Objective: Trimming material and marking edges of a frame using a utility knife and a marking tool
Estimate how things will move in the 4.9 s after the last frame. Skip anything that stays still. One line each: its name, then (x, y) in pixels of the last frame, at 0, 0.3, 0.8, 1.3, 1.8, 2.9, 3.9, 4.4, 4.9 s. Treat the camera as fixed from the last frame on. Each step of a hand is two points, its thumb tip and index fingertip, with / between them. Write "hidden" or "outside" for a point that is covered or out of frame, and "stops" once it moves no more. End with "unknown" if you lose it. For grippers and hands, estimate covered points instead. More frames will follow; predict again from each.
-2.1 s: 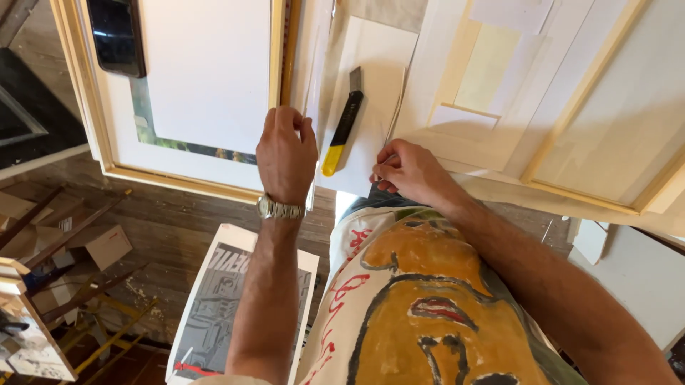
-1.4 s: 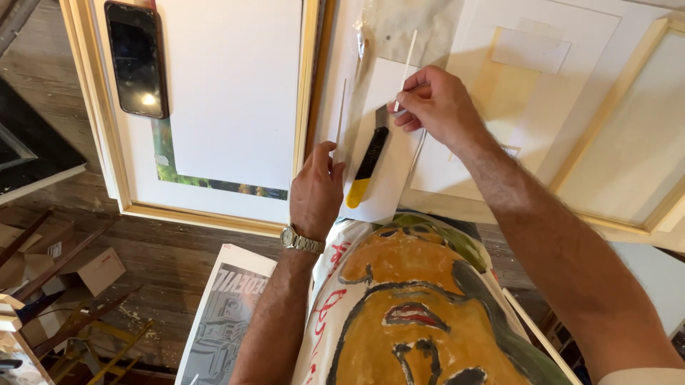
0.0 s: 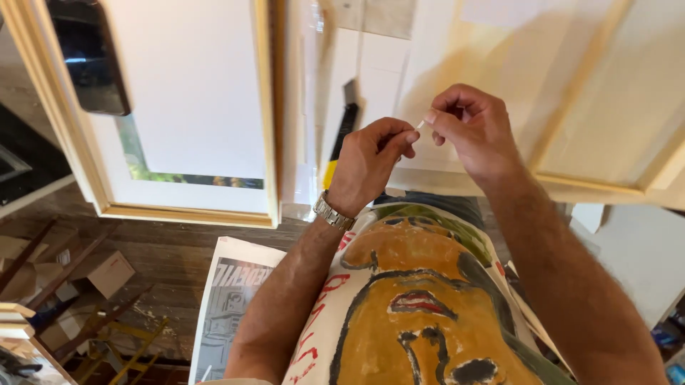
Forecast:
short thin white strip: (420, 125) (495, 169) (491, 201) (440, 260) (487, 265) (617, 188) (624, 188) (632, 193) (598, 215)
left hand: (411, 132)/(416, 137) (479, 184)/(480, 188) (474, 204)/(473, 201) (449, 281)/(447, 288) (367, 202)/(373, 203) (405, 159)/(406, 161) (616, 188)/(613, 196) (639, 191)/(629, 192) (600, 213)/(589, 212)
right hand: (427, 117)/(431, 113) (511, 151)/(513, 151) (506, 201)/(504, 189) (446, 282)/(446, 284) (495, 272)/(490, 258) (633, 189)/(634, 185) (623, 194)/(627, 189) (633, 197)/(639, 193) (602, 214)/(608, 209)

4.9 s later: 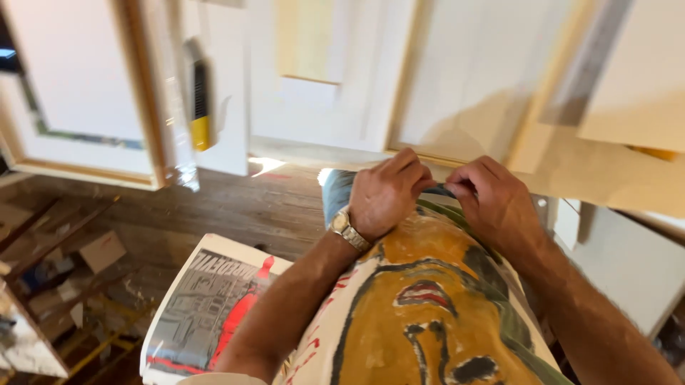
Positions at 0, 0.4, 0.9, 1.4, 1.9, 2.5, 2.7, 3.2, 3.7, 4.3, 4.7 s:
short thin white strip: (440, 185) (328, 173) (261, 98) (235, 137) (252, 194) (237, 127) (235, 159) (284, 188) (386, 214) (474, 174) (490, 169)
small white sliver: (224, 112) (224, 112) (215, 124) (205, 138) (196, 201) (201, 158) hidden hidden hidden hidden hidden
left hand: (435, 181)/(425, 180) (309, 172)/(306, 179) (232, 111)/(234, 116) (198, 134)/(206, 137) (189, 203)/(198, 204) (196, 159)/(202, 154) (210, 161)/(215, 155) (261, 189)/(270, 183) (378, 210)/(381, 211) (470, 176)/(468, 178) (466, 162)/(464, 172)
right hand: (451, 187)/(455, 181) (341, 182)/(341, 173) (258, 111)/(247, 108) (233, 137)/(235, 131) (240, 208)/(241, 205) (228, 133)/(222, 124) (233, 160)/(230, 156) (279, 191)/(289, 183) (392, 216)/(393, 210) (485, 181)/(486, 177) (510, 171)/(512, 168)

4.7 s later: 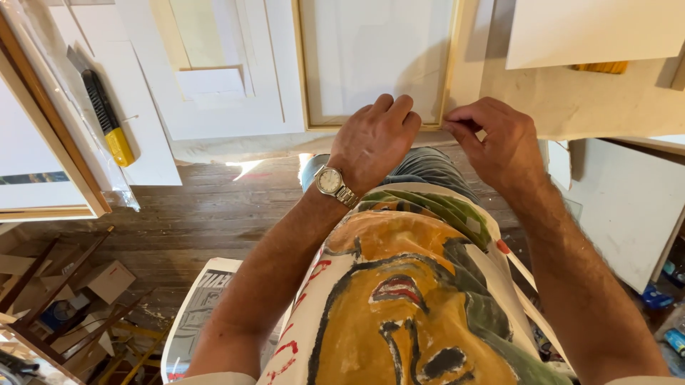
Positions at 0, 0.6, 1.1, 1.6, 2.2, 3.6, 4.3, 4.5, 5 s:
yellow and black utility knife: (103, 110) (103, 110) (103, 110) (103, 110) (103, 110) (467, 179) (501, 112) (496, 117) (499, 112)
left hand: (402, 123)/(402, 134) (409, 123)/(409, 136) (410, 127)/(411, 135) (410, 130)/(412, 131) (354, 142)/(355, 153) (425, 162)/(422, 161) (402, 128)/(394, 133) (402, 127)/(394, 133) (403, 124)/(403, 130)
right hand: (449, 123)/(449, 119) (453, 128)/(449, 121) (454, 126)/(452, 119) (442, 133)/(443, 125) (434, 136)/(445, 133) (426, 186)/(430, 146) (458, 119)/(463, 102) (451, 123)/(456, 106) (455, 123)/(460, 106)

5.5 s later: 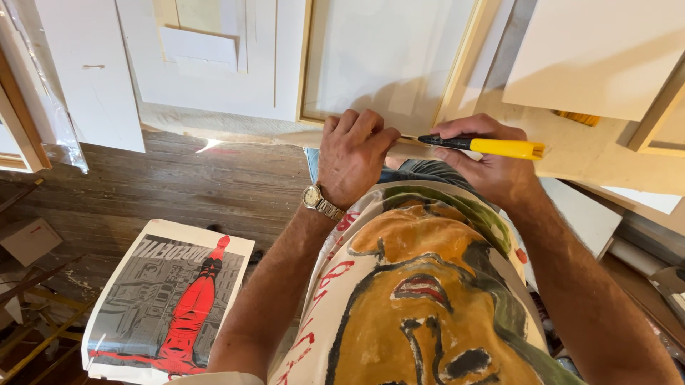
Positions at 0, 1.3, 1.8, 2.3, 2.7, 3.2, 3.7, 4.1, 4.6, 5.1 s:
yellow and black utility knife: (473, 144) (479, 131) (484, 139) (483, 136) (486, 142) (492, 140) (495, 144) (489, 147) stops
left hand: (399, 134)/(391, 140) (398, 136)/(389, 139) (398, 137)/(389, 140) (396, 137)/(391, 141) (389, 135)/(394, 143) (393, 137)/(400, 142) (394, 136)/(403, 139) (393, 136)/(406, 136) (400, 137)/(402, 139) (401, 136)/(401, 140)
right hand: (433, 147)/(444, 132) (444, 141)/(447, 124) (439, 143)/(447, 130) (442, 141)/(449, 128) (442, 144)/(448, 133) (448, 142)/(455, 131) (450, 143)/(459, 131) (448, 141)/(459, 130) (443, 145)/(459, 132) (441, 144)/(456, 134)

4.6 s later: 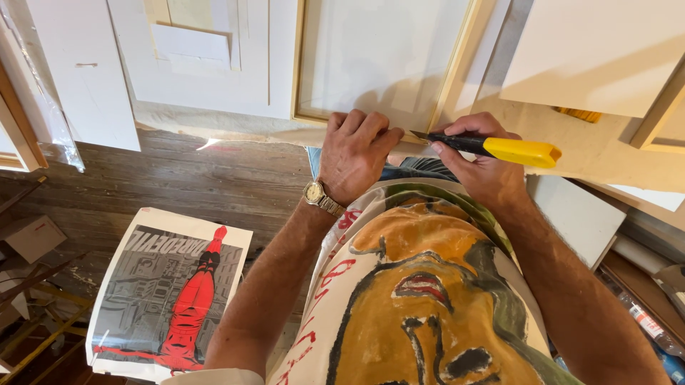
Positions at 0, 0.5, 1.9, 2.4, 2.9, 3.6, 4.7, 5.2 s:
yellow and black utility knife: (486, 147) (483, 147) (478, 153) (454, 187) (456, 190) (460, 183) (465, 152) (510, 148)
right hand: (439, 143)/(454, 130) (436, 142)/(451, 132) (436, 146)/(443, 137) (424, 170)/(421, 159) (426, 168)/(423, 159) (425, 165)/(425, 153) (435, 147)/(437, 133) (453, 141)/(466, 129)

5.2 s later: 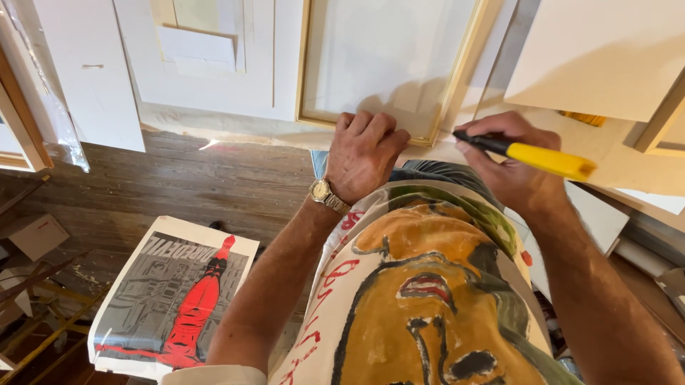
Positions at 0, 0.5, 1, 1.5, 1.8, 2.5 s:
yellow and black utility knife: (514, 151) (472, 170) (476, 151) (472, 94) (458, 98) (444, 88)
right hand: (456, 144)/(470, 131) (436, 156)/(437, 144) (441, 146)/(443, 132) (438, 133)/(447, 113) (432, 137)/(449, 116) (423, 136)/(443, 104)

